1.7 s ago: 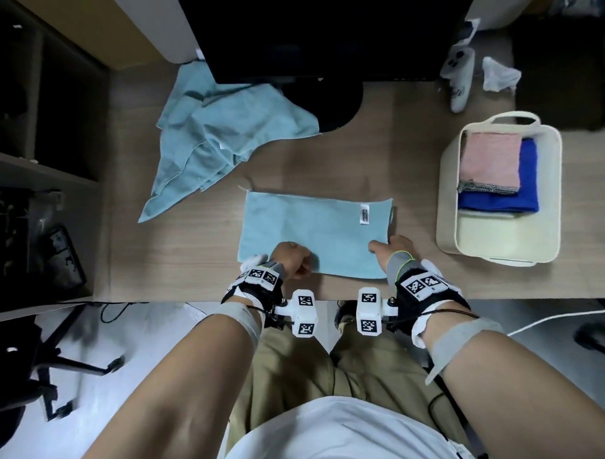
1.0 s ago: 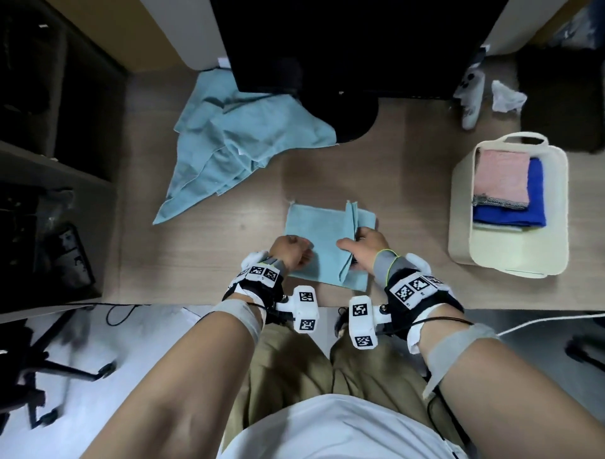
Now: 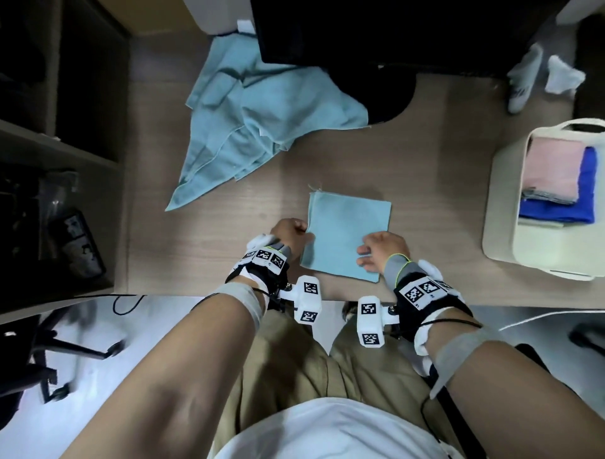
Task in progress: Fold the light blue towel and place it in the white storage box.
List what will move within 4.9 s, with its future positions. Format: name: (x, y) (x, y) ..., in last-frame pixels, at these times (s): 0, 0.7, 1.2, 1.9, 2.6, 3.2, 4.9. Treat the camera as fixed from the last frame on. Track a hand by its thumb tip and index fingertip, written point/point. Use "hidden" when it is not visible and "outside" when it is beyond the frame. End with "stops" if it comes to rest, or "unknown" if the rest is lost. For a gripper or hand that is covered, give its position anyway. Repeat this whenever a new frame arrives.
light blue towel: (346, 234) (352, 239) (360, 228) (374, 245) (379, 242) (424, 225) (566, 247)
left hand: (314, 236)/(310, 239) (326, 252)/(327, 254) (335, 235)/(317, 254) (332, 244)/(341, 254) (350, 236)/(346, 242) (391, 225)/(379, 207) (574, 241)/(544, 233)
right hand: (366, 242)/(364, 242) (371, 247)/(378, 271) (379, 246)/(381, 248) (410, 265)/(390, 263) (406, 245)/(408, 253) (470, 215)/(478, 217) (591, 232)/(583, 230)

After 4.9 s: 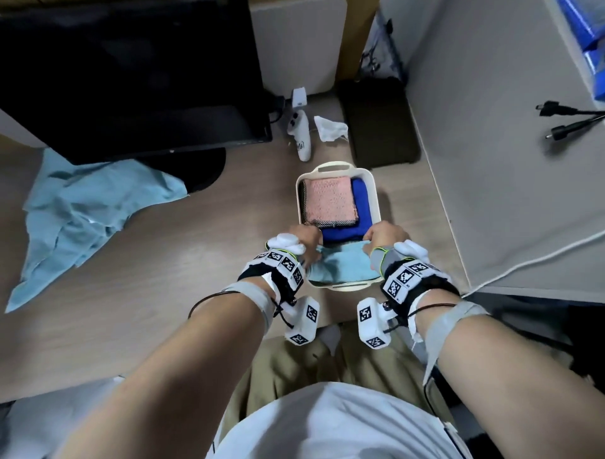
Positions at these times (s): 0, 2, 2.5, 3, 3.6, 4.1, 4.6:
light blue towel: (344, 264) (343, 261) (349, 253) (336, 264) stops
left hand: (347, 258)/(324, 256) (320, 234)/(331, 245) unknown
right hand: (368, 246)/(367, 244) (349, 243)/(347, 242) (352, 243)/(355, 244) (343, 216)/(339, 226) (195, 232)/(200, 233) (153, 216)/(174, 190) (135, 235)/(151, 209)

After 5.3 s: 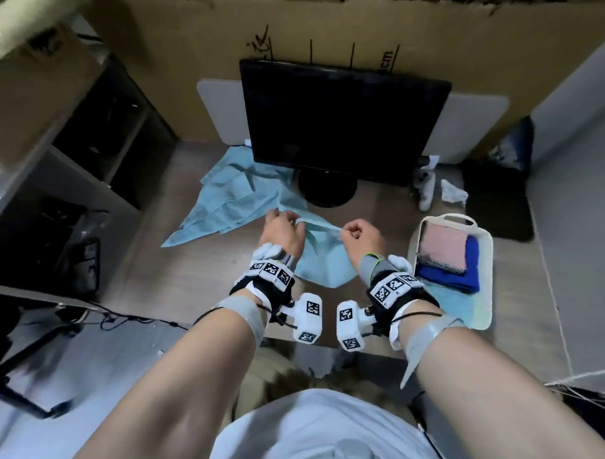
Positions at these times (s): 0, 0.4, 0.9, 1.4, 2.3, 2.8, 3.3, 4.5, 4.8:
light blue towel: (320, 248) (299, 239) (296, 250) (316, 222) (312, 289) (321, 287) (316, 282) (319, 282) (322, 281)
left hand: (301, 221)/(300, 220) (237, 194)/(242, 191) (213, 211)/(219, 204) (230, 152)/(236, 164) (242, 269)/(241, 278) (259, 244)/(259, 254) (263, 240)/(263, 249) (265, 296)/(269, 296) (257, 286)/(258, 290)
right hand: (343, 233)/(342, 232) (321, 241)/(325, 237) (358, 242)/(362, 252) (402, 193)/(401, 201) (374, 299)/(378, 308) (386, 280)/(389, 285) (378, 272)/(384, 276) (344, 313)/(340, 317) (361, 309)/(361, 313)

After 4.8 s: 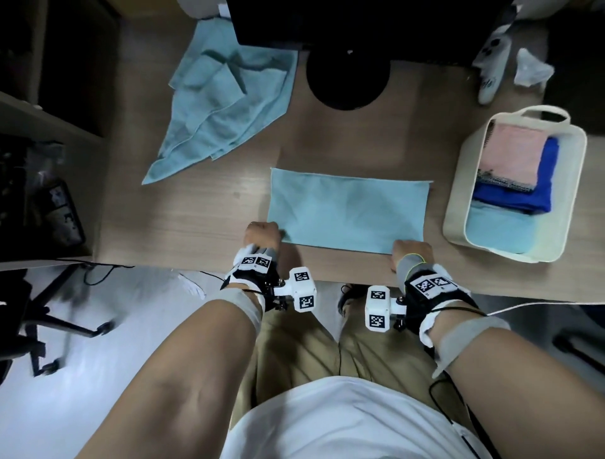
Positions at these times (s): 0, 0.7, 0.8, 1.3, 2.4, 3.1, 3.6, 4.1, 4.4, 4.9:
light blue towel: (348, 212) (352, 210) (352, 210) (302, 196) (286, 198) (303, 200) (304, 199) (309, 197) (305, 196) (320, 204)
left hand: (269, 226)/(270, 228) (348, 226)/(348, 216) (347, 224)/(347, 215) (318, 216)/(321, 204) (259, 203)/(251, 210) (271, 199)/(272, 208) (270, 195)/(272, 194) (277, 193)/(280, 171) (270, 192)/(264, 194) (295, 228)/(283, 210)
right hand: (395, 242)/(396, 247) (398, 204)/(413, 217) (401, 205)/(416, 212) (324, 195)/(331, 195) (304, 200)/(307, 190) (323, 208)/(329, 196) (327, 203)/(342, 194) (329, 210)/(349, 201) (330, 200)/(336, 211) (342, 229)/(345, 213)

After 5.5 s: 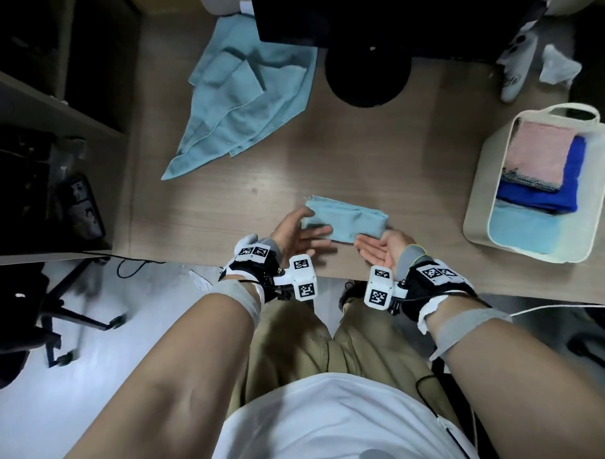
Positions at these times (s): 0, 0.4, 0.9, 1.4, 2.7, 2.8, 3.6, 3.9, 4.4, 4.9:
light blue towel: (346, 221) (349, 219) (362, 217) (428, 205) (542, 229) (542, 228) (539, 229) (534, 226) stops
left hand: (315, 213)/(324, 226) (317, 212)/(313, 224) (346, 211)/(332, 205) (391, 201)/(396, 198) (498, 224)/(491, 206) (502, 222)/(496, 194) (523, 219)/(507, 218) (524, 215)/(508, 215) (524, 202)/(508, 202) (442, 173)/(447, 180)
right hand: (380, 243)/(364, 237) (382, 227)/(372, 238) (393, 213)/(390, 216) (471, 196)/(461, 200) (591, 223)/(585, 225) (583, 224)/(582, 225) (560, 215)/(548, 207) (550, 217)/(536, 212) (576, 217)/(564, 213) (499, 175)/(497, 171)

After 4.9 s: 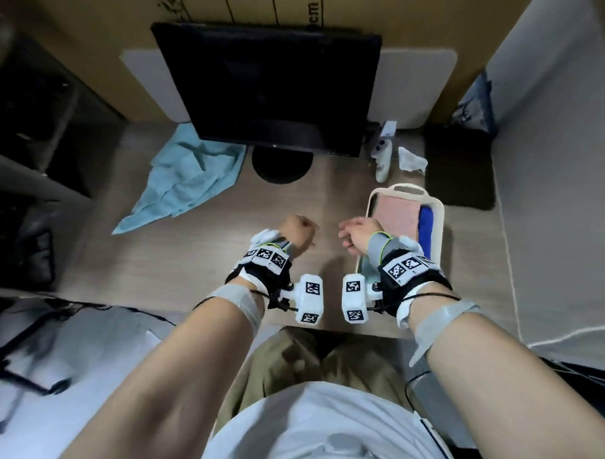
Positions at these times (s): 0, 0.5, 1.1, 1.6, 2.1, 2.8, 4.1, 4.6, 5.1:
light blue towel: (186, 178) (186, 178) (188, 177) (178, 177) (226, 204) (254, 218) (249, 153) (261, 254) (265, 260)
left hand: (308, 228)/(316, 234) (199, 220)/(206, 217) (161, 203)/(159, 200) (177, 202)/(176, 198) (216, 234)/(211, 232) (177, 199)/(175, 195) (137, 104)/(155, 116) (188, 245)/(193, 253) (198, 232)/(203, 240)
right hand: (349, 231)/(342, 227) (240, 213)/(235, 212) (195, 198)/(198, 200) (197, 207)/(199, 183) (272, 211)/(270, 214) (313, 201)/(324, 213) (322, 139)/(322, 134) (318, 267)/(328, 269) (325, 254)/(329, 259)

